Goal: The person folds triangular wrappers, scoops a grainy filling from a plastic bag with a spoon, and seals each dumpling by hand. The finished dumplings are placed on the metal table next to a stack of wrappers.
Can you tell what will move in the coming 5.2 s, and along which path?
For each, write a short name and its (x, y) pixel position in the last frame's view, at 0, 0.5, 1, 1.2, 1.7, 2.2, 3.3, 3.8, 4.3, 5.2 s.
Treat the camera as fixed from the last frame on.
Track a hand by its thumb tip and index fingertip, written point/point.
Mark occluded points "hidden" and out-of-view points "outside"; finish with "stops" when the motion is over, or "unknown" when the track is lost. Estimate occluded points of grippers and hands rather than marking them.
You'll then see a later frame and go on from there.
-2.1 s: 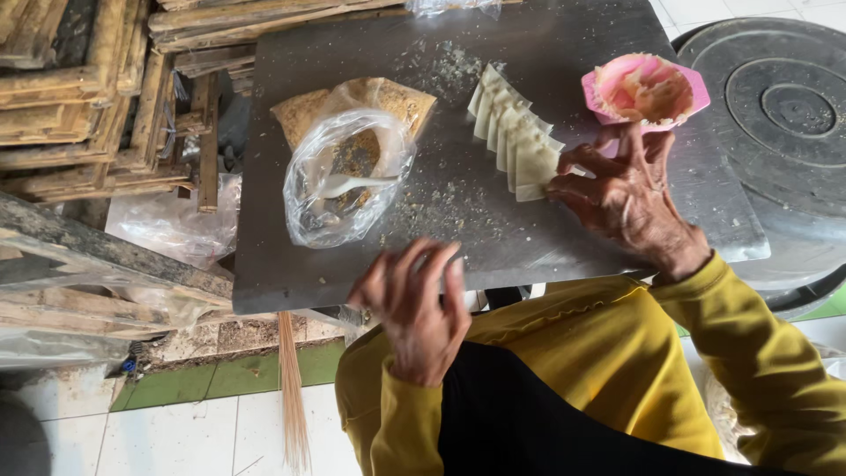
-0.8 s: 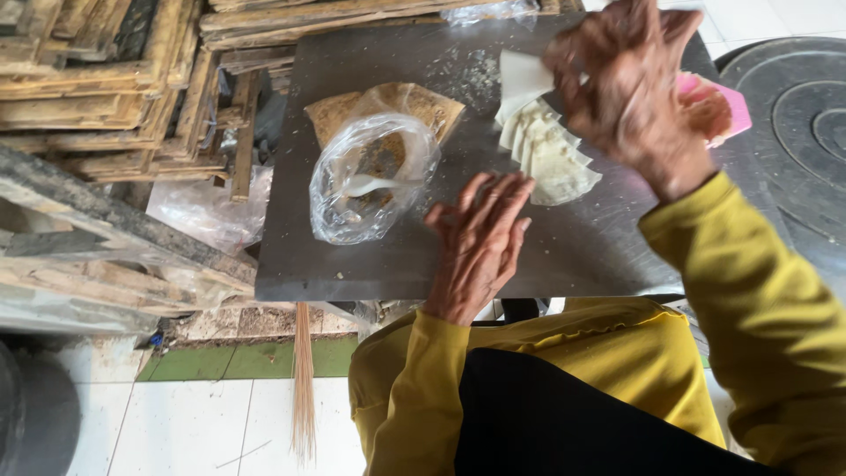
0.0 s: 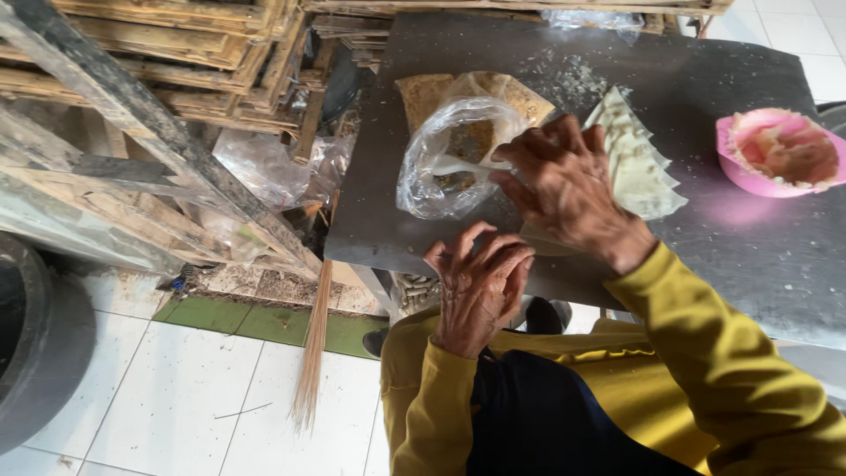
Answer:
white plastic spoon: (463, 165) (474, 163) (493, 154) (490, 156) (460, 172) (470, 168) (600, 220) (603, 225) (584, 167) (493, 148)
left hand: (525, 265)/(526, 256) (452, 202)/(378, 174) (422, 180)/(413, 179) (418, 181)/(412, 180) (414, 190)/(406, 177) (413, 193)/(402, 183) (536, 248)/(525, 230) (530, 244)/(528, 238) (532, 249)/(528, 237) (558, 244)/(557, 234)
right hand: (501, 185)/(505, 164) (487, 186)/(487, 167) (521, 146)/(523, 150) (514, 138)/(512, 142) (495, 174)/(484, 180) (524, 173)/(517, 172) (662, 239)/(646, 225) (653, 248)/(647, 236) (638, 198)/(629, 198) (599, 243)/(607, 235)

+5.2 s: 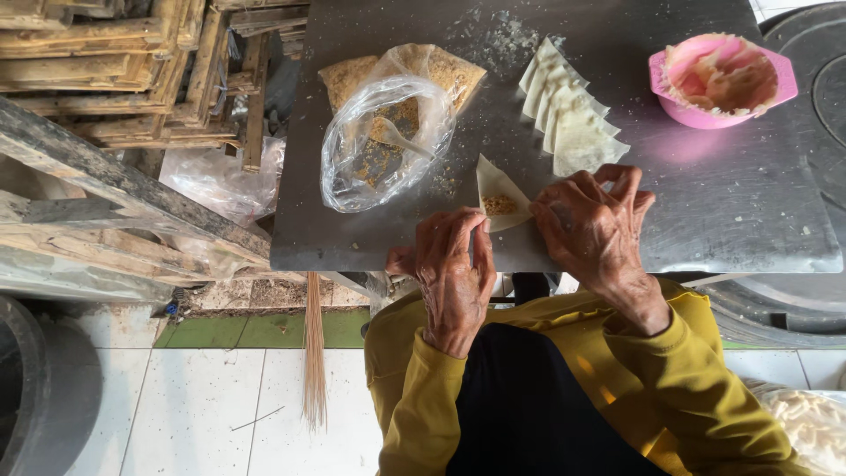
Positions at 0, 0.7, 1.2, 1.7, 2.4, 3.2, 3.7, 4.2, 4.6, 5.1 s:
triangular dough wrapper: (500, 200) (490, 193) (489, 193) (486, 190) (484, 190) (488, 195) (486, 191) stops
left hand: (488, 221)/(483, 212) (490, 226)/(486, 217) (496, 238)/(484, 223) (481, 212)/(481, 201) (483, 217)/(481, 209) (485, 221)/(483, 208) (482, 217)/(482, 201) (478, 211)/(478, 195) (481, 206)/(478, 192) (473, 204)/(471, 191)
right hand: (537, 211)/(544, 202) (503, 239)/(500, 209) (505, 226)/(498, 206) (499, 218)/(494, 201) (494, 230)/(490, 204) (492, 209)/(501, 199) (495, 211)/(496, 195) (499, 204)/(497, 190) (498, 204)/(490, 183) (501, 199)/(488, 178)

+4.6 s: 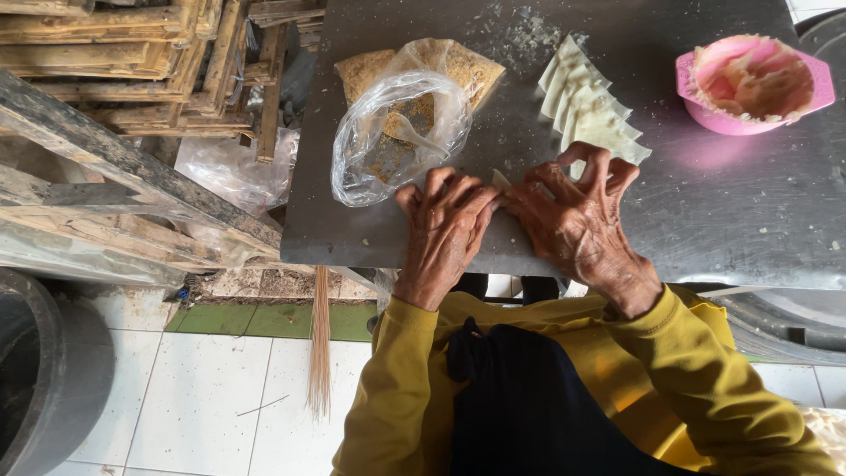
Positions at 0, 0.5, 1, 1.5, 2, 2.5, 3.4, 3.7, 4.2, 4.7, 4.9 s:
triangular dough wrapper: (501, 188) (500, 185) (487, 174) (487, 151) (487, 145) (485, 141) (485, 145) (491, 134) (474, 189) hidden hidden
left hand: (495, 208)/(493, 193) (488, 205)/(486, 192) (449, 191)/(447, 150) (435, 202)/(394, 161) (425, 206)/(380, 180) (349, 292)/(331, 294) (353, 280)/(328, 282) (356, 280)/(330, 281) (321, 320)/(297, 318) (304, 332)/(299, 312) (318, 318)/(315, 302)
right hand: (513, 207)/(505, 184) (517, 201)/(504, 180) (506, 196)/(500, 167) (478, 171)/(486, 117) (497, 170)/(492, 144) (496, 147)/(492, 131) (497, 164)/(497, 138) (503, 155)/(495, 119) (495, 214)/(494, 200) (404, 311)/(400, 304) (450, 350)/(442, 340)

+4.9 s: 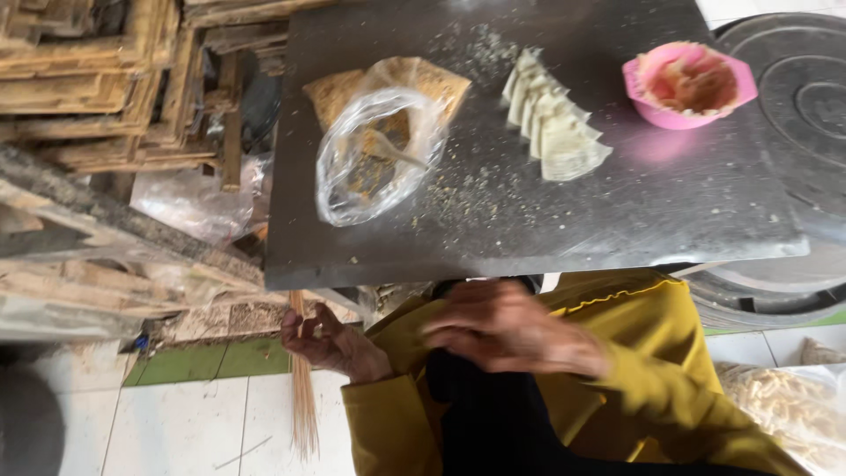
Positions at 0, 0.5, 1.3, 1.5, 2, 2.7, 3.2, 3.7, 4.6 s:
white plastic spoon: (387, 149) (387, 149) (387, 149) (387, 149) (387, 149) (408, 133) (416, 139) (404, 171) (463, 162)
triangular dough wrapper: (571, 153) (576, 124) (608, 20) (604, 9) (473, 192) (484, 210) stops
left hand: (303, 329)/(297, 315) (542, 192)/(548, 156) (558, 165)/(556, 144) (558, 168)/(560, 114) (466, 234)/(462, 217) (364, 203)/(296, 190) (368, 204)/(349, 190) (373, 211)/(346, 188) (406, 220)/(369, 211)
right hand: (444, 345)/(436, 336) (594, 158)/(590, 148) outside outside (485, 235)/(480, 215) (427, 132)/(426, 123) (433, 130)/(431, 128) (429, 167)/(419, 166) (508, 153)/(497, 152)

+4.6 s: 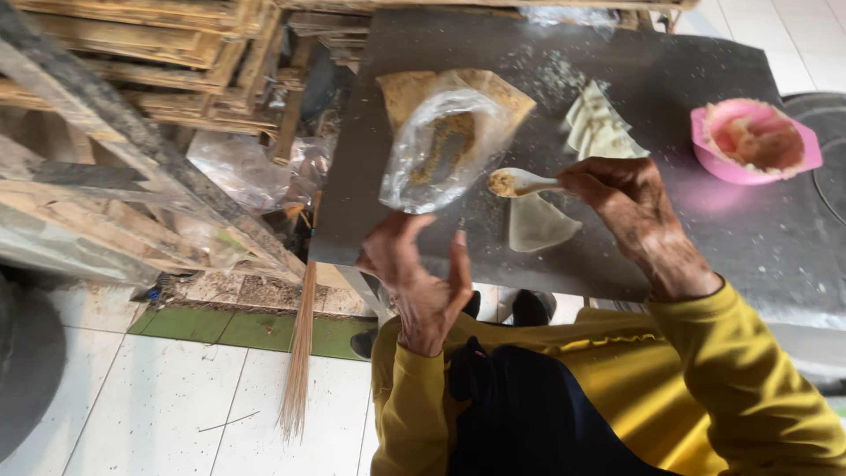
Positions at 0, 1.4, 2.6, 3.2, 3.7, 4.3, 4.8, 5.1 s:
white plastic spoon: (524, 182) (570, 189) (467, 142) stops
triangular dough wrapper: (538, 225) (538, 225) (539, 217) (540, 214) (542, 210) (538, 210) stops
left hand: (464, 228)/(432, 213) (517, 257)/(526, 239) (535, 251)/(537, 233) (539, 244)/(535, 239) (543, 236)/(543, 227) (536, 242)/(540, 227) (526, 226)/(530, 215) (534, 233)/(538, 219)
right hand: (571, 182)/(561, 180) (622, 205)/(610, 193) (566, 250)/(562, 236) (554, 268)/(559, 234) (559, 238)/(553, 228) (556, 238)/(549, 221) (544, 232)/(546, 222) (553, 225)/(550, 212)

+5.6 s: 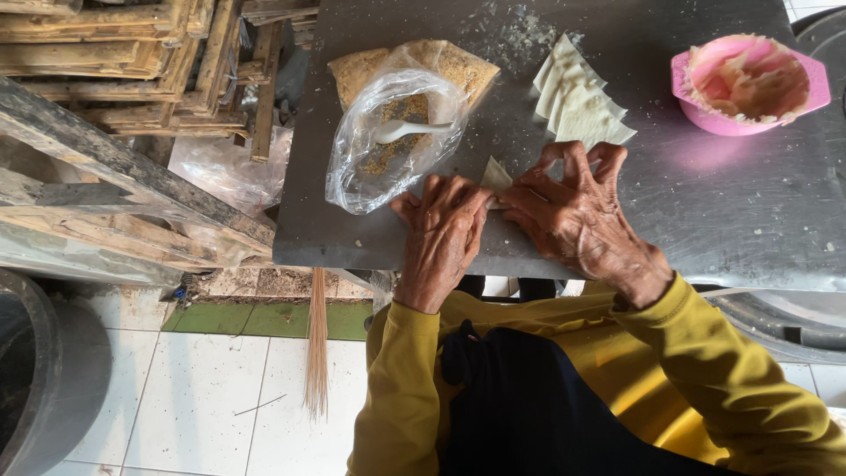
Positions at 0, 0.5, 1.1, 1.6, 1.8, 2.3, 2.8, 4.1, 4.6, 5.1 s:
triangular dough wrapper: (496, 184) (497, 182) (494, 176) (496, 173) (491, 170) (485, 152) (485, 150) hidden hidden hidden
triangular dough wrapper: (592, 124) (592, 124) (592, 124) (592, 124) (592, 124) (592, 124) (592, 124) (596, 121) (630, 31) (530, 147)
left hand: (481, 207)/(485, 193) (489, 205)/(489, 193) (486, 201)/(485, 188) (477, 201)/(482, 180) (468, 204)/(478, 167) (442, 192)/(434, 153) (328, 275)/(301, 274) (495, 225)/(484, 212) (569, 155)/(568, 124) (496, 158)/(507, 117)
right hand: (504, 221)/(499, 192) (507, 206)/(501, 192) (506, 197)/(495, 178) (524, 197)/(501, 167) (514, 196)/(493, 169) (492, 169)/(485, 132) (510, 170)/(491, 149) (614, 153)/(607, 140) (695, 25)/(681, 16) (551, 199)/(553, 172)

